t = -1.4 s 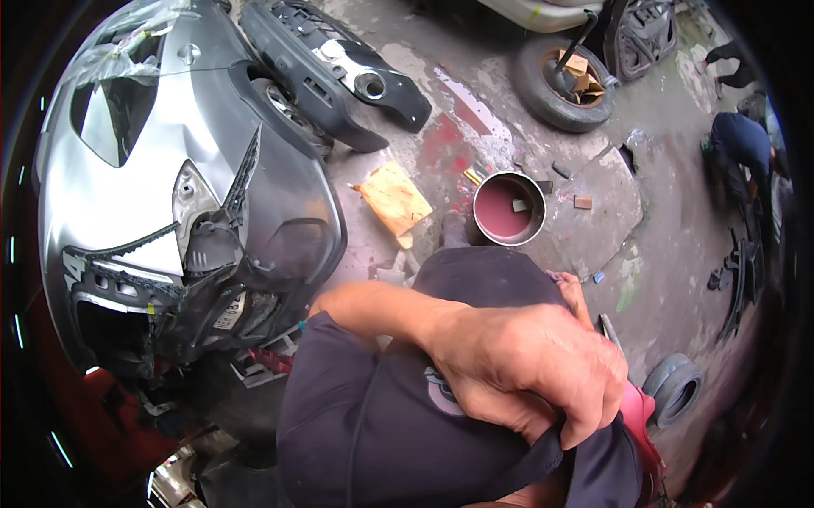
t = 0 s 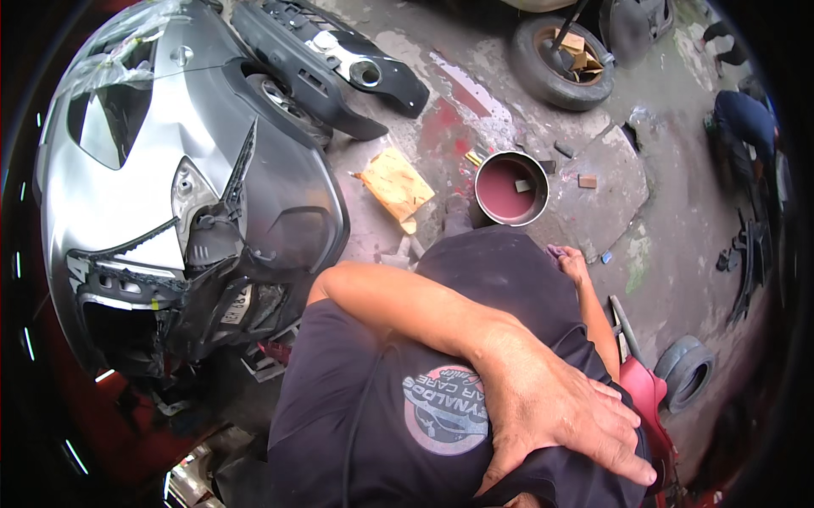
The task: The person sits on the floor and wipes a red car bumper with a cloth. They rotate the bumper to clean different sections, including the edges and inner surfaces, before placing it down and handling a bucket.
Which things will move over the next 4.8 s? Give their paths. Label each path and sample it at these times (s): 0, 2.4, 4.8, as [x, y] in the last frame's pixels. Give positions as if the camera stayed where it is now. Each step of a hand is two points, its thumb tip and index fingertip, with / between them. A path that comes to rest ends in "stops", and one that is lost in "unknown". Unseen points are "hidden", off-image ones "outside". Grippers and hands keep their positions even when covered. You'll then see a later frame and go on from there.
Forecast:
purple cloth: [556, 251] [559, 275] [596, 246]
small blue sponge: [605, 258] [605, 258] [579, 194]
left hand: [465, 492]/[646, 475] [520, 246]/[522, 218] [596, 245]/[596, 243]
right hand: [563, 257]/[555, 248] [570, 271]/[569, 260] [585, 193]/[585, 189]

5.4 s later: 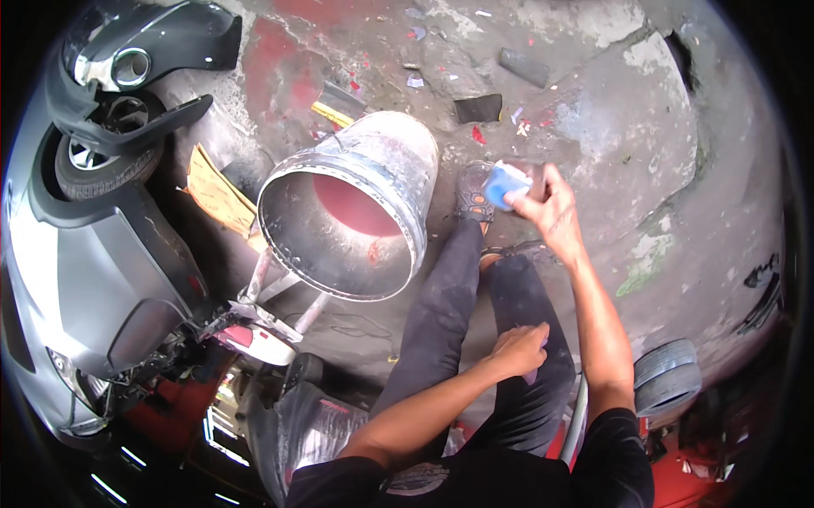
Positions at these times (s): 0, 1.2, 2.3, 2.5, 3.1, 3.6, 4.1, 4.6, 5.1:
purple cloth: [534, 362] [535, 341] [494, 339] [410, 310] [366, 295] [380, 183] [462, 72] [513, 266] [514, 265]
paint-stained bucket: [352, 210] [352, 210] [352, 210] [352, 210] [369, 194] [437, 51] outside outside outside
reddish-brown sanding block: [535, 182] [309, 206] [309, 206] [309, 206] [300, 194] hidden hidden hidden hidden
left hand: [539, 350]/[541, 338] [544, 327]/[539, 314] [483, 305]/[494, 317] [376, 295]/[389, 303] [351, 267]/[352, 255] [350, 143]/[345, 138] [427, 19]/[403, 39] [496, 227]/[486, 208] [500, 230]/[498, 220]
right hand: [510, 196]/[526, 186] [534, 95]/[539, 81] [523, 51]/[537, 33] [392, 186]/[416, 141] [415, 136]/[395, 101] [552, 4]/outside outside outside [354, 114]/[327, 92]

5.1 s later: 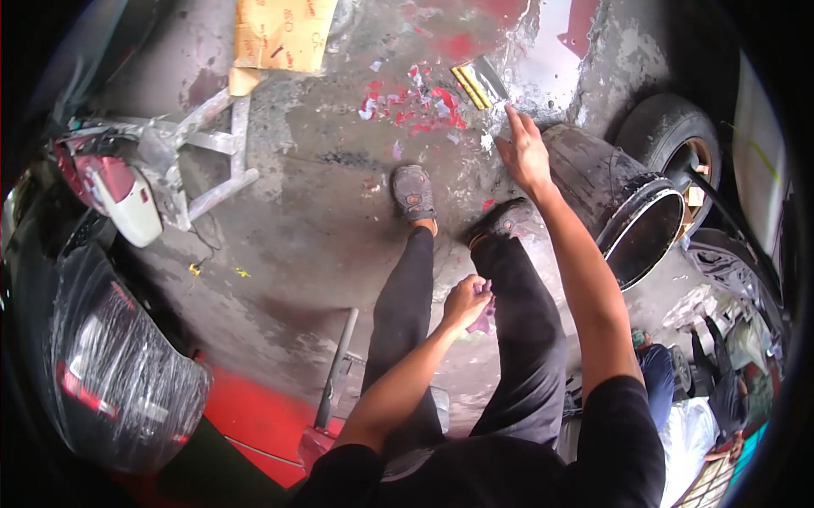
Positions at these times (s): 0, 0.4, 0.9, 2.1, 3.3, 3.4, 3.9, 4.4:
purple cloth: [483, 312] [487, 292] [455, 313] [594, 419] [494, 406] [473, 405] outside hidden
yellow-handled putty scraper: [480, 83] [479, 70] [635, 219] hidden hidden hidden hidden hidden
flat metal spreader blade: hidden hidden hidden [77, 375] [58, 210] [45, 218] hidden hidden
left hand: [493, 290]/[489, 281] [493, 272]/[491, 269] [463, 307]/[465, 297] [562, 399]/[579, 385] [183, 144]/[161, 148] [182, 141]/[174, 145] [322, 361]/[302, 254] unknown
right hand: [499, 142]/[509, 108] [474, 95]/[492, 69] [601, 241]/[638, 217] [604, 444]/[608, 431] [509, 432]/[507, 423] [499, 428]/[495, 422] outside unknown

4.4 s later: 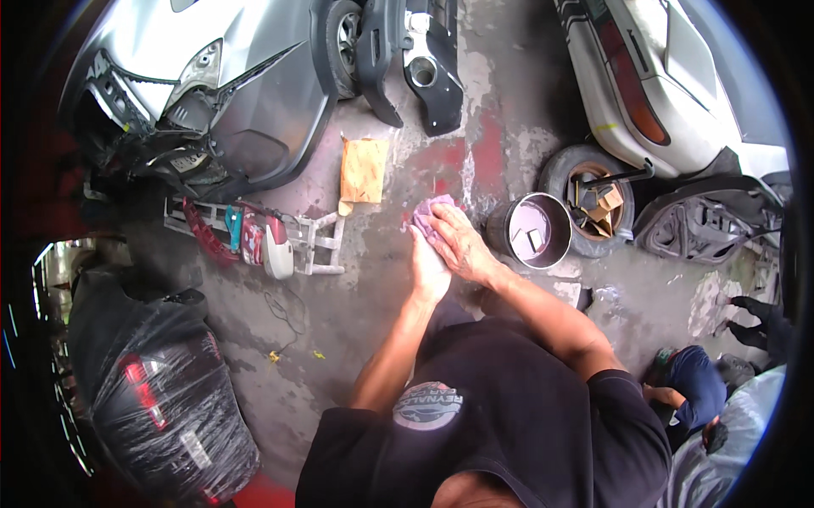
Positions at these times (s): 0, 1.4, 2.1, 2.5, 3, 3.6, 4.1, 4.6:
purple cloth: [432, 215] [488, 225] [507, 237] [521, 233] [474, 254] [456, 228] [473, 226] [492, 260]
flat metal spreader blade: [413, 225] [513, 275] [466, 294] [487, 277] [458, 283] [479, 322] [477, 317] [488, 328]
left hand: [409, 226]/[437, 209] [443, 218]/[473, 195] [454, 241]/[460, 213] [481, 228]/[452, 207] [399, 233]/[446, 199] [418, 250]/[459, 213] [438, 251]/[459, 227] [453, 254]/[431, 228]
right hand: [434, 241]/[427, 216] [481, 264]/[477, 228] [509, 256]/[506, 238] [510, 246]/[505, 228] [480, 290]/[468, 255] [457, 268]/[450, 231] [476, 246]/[472, 219] [486, 284]/[484, 251]

